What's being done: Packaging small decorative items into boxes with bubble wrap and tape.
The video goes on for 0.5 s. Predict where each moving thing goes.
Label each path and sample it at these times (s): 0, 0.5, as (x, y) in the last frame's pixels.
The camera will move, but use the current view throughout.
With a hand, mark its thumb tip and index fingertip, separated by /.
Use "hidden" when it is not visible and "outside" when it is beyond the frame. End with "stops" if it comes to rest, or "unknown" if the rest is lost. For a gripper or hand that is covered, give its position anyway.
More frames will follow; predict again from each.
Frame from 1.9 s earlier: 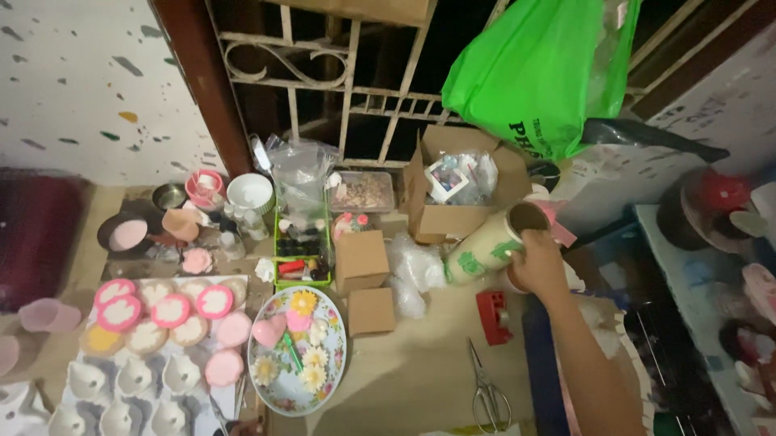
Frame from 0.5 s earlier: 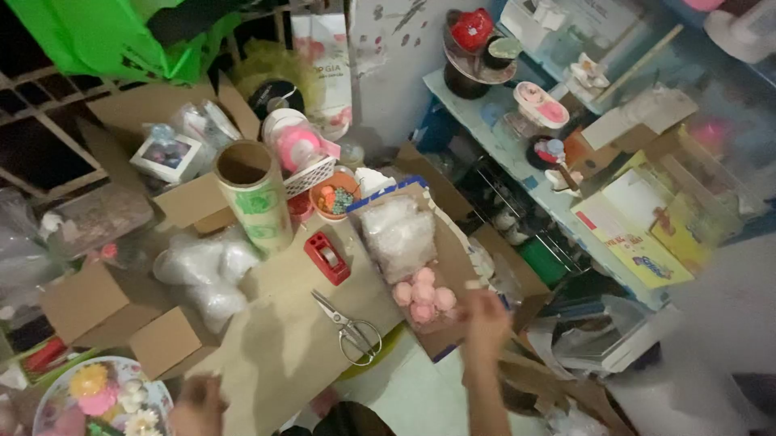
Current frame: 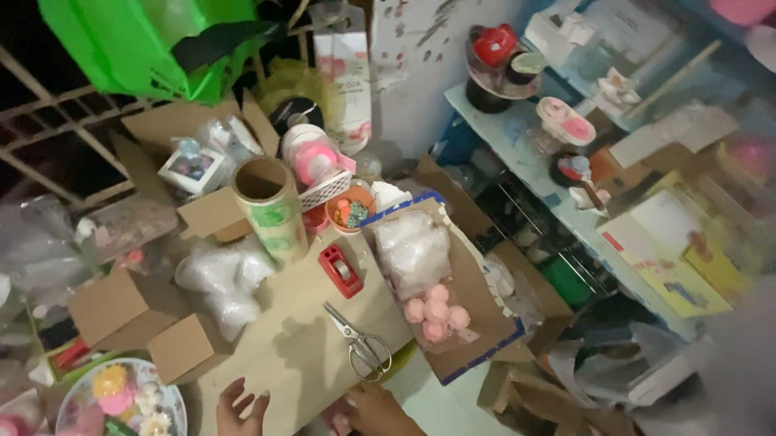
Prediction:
left hand: (264, 392)/(237, 382) (282, 378)/(274, 356)
right hand: (346, 410)/(345, 391) (415, 425)/(416, 414)

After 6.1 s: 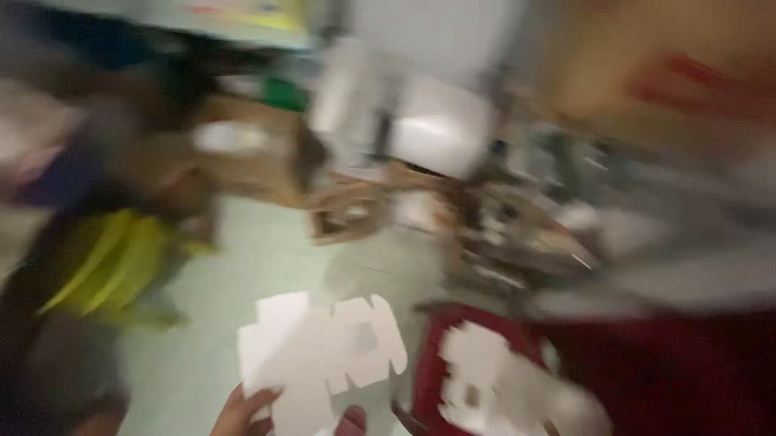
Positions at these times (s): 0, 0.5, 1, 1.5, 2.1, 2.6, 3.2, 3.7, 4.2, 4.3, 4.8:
plastic bag of white filling: hidden hidden (10, 114) outside outside stops
white folding window box: (318, 354) outside outside outside outside outside outside outside outside outside outside
left hand: (272, 385)/(267, 372) outside outside outside outside outside outside outside outside outside outside

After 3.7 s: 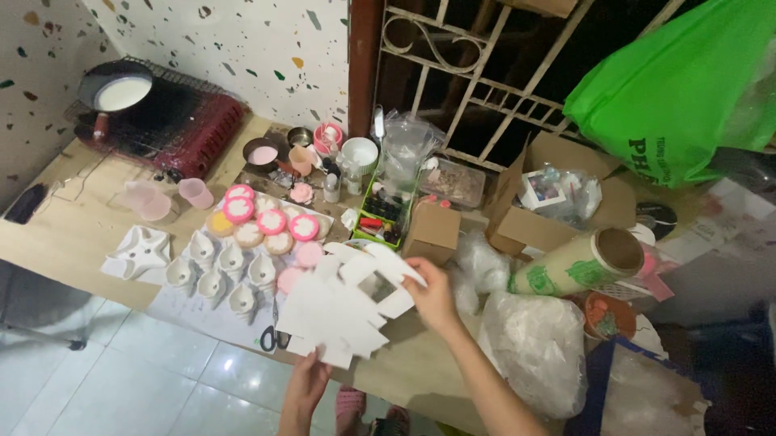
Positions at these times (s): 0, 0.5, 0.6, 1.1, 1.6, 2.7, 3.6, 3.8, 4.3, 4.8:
white folding window box: (352, 297) (426, 298) (449, 297) (450, 332) (515, 340) (533, 380) (458, 360) (498, 390) (473, 384) (483, 395)
white folding window box: (309, 333) (334, 290) stops
left hand: (317, 347)/(320, 335) (376, 320)/(381, 306) (402, 317)/(403, 307) (428, 361)/(443, 354) (454, 305)/(490, 316) (522, 424)/(534, 313) (457, 386)/(470, 392) (478, 321)/(513, 343) (453, 375)/(471, 370) (490, 339)/(516, 360)
right hand: (403, 279)/(403, 266) (507, 278)/(506, 263) (545, 307)/(526, 284) (491, 365)/(498, 334) (555, 341)/(556, 322) outside/(569, 337) (490, 428)/(540, 357) (492, 423)/(541, 362) (526, 370)/(522, 357) (514, 379)/(509, 359)

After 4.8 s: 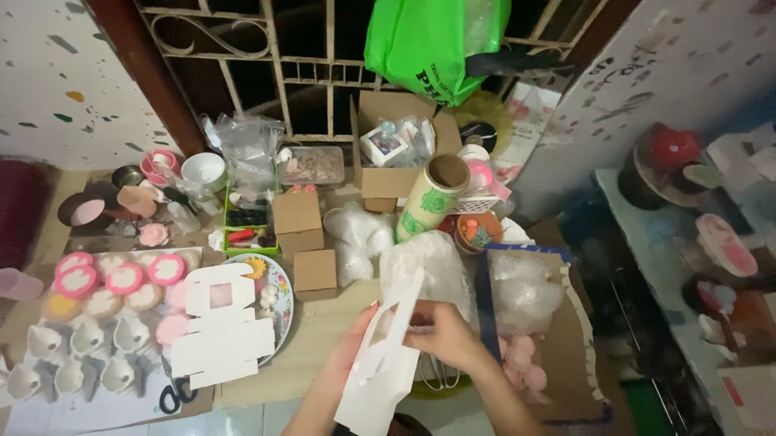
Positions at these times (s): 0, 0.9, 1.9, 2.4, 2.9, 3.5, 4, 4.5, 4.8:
white folding window box: (382, 357) (389, 320) (393, 304) (402, 338) (344, 351) (363, 307) (356, 311) stops
left hand: (377, 305)/(404, 315) (362, 276)/(406, 277) (365, 288)/(404, 290) (372, 313)/(404, 326) (322, 353)/(356, 362) (242, 368)/(215, 365) (235, 354)/(198, 357) (236, 342)/(207, 342) (233, 341)/(201, 342)
right hand: (403, 332)/(397, 316) (394, 384)/(388, 354) (395, 347)/(395, 332) (374, 368)/(368, 359) (341, 371)/(343, 372) (371, 335)/(382, 327) (381, 374)/(390, 357) (394, 384)/(403, 367) (351, 361)/(357, 346)

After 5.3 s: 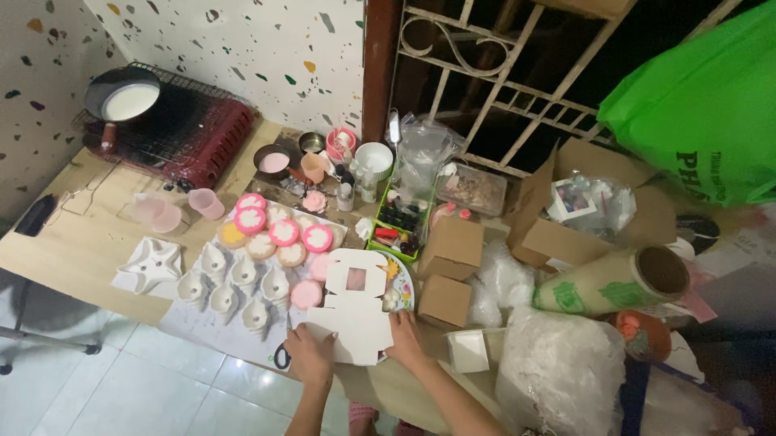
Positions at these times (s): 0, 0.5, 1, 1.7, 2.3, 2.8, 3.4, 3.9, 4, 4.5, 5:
white folding window box: (350, 309) (364, 308) (497, 349) outside outside outside outside outside outside outside outside
left hand: (334, 336)/(305, 326) (324, 343)/(306, 339) (424, 334)/(423, 314) (438, 340)/(469, 325) outside/(530, 359) outside/(512, 370) outside/(516, 385) (501, 388)/(554, 409) (510, 395)/(560, 413) (507, 388)/(545, 407) (498, 376)/(525, 387)
right hand: (388, 353)/(392, 314) (402, 338)/(410, 328) (483, 338)/(488, 325) (582, 370)/(591, 355) (540, 385)/(562, 355) outside/(639, 379) outside/(610, 415) outside/(591, 420) outside/(603, 374) (549, 408)/(547, 391) (551, 402)/(551, 387)

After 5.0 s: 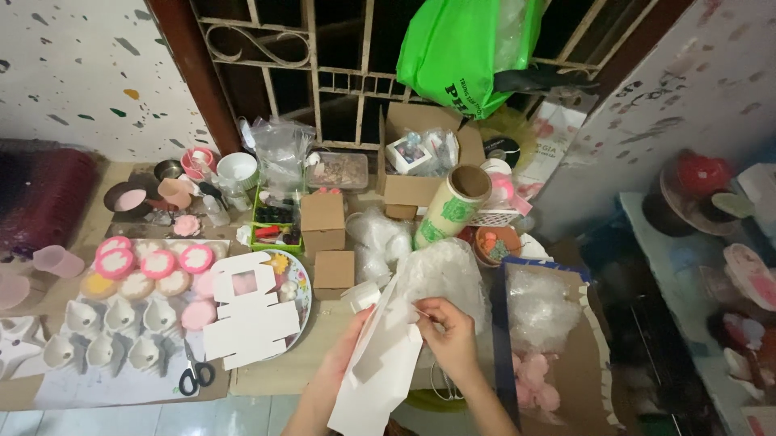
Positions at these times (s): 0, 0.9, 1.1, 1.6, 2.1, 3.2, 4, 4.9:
white folding window box: (380, 360) (376, 362) (376, 359) (372, 370) (382, 356) (380, 340) (388, 330) (390, 325)
left hand: (372, 309)/(397, 312) (369, 312)/(392, 327) (372, 315)/(392, 323) (380, 316)/(408, 331) (377, 310)/(398, 322) (371, 279)/(413, 292) (370, 288)/(406, 299) (371, 296)/(407, 309)
right hand: (419, 318)/(417, 307) (407, 336)/(398, 329) (405, 333)/(401, 321) (404, 329)/(393, 332) (397, 333)/(396, 324) (419, 366)/(420, 359) (396, 391)/(392, 357) (397, 348)/(396, 335)

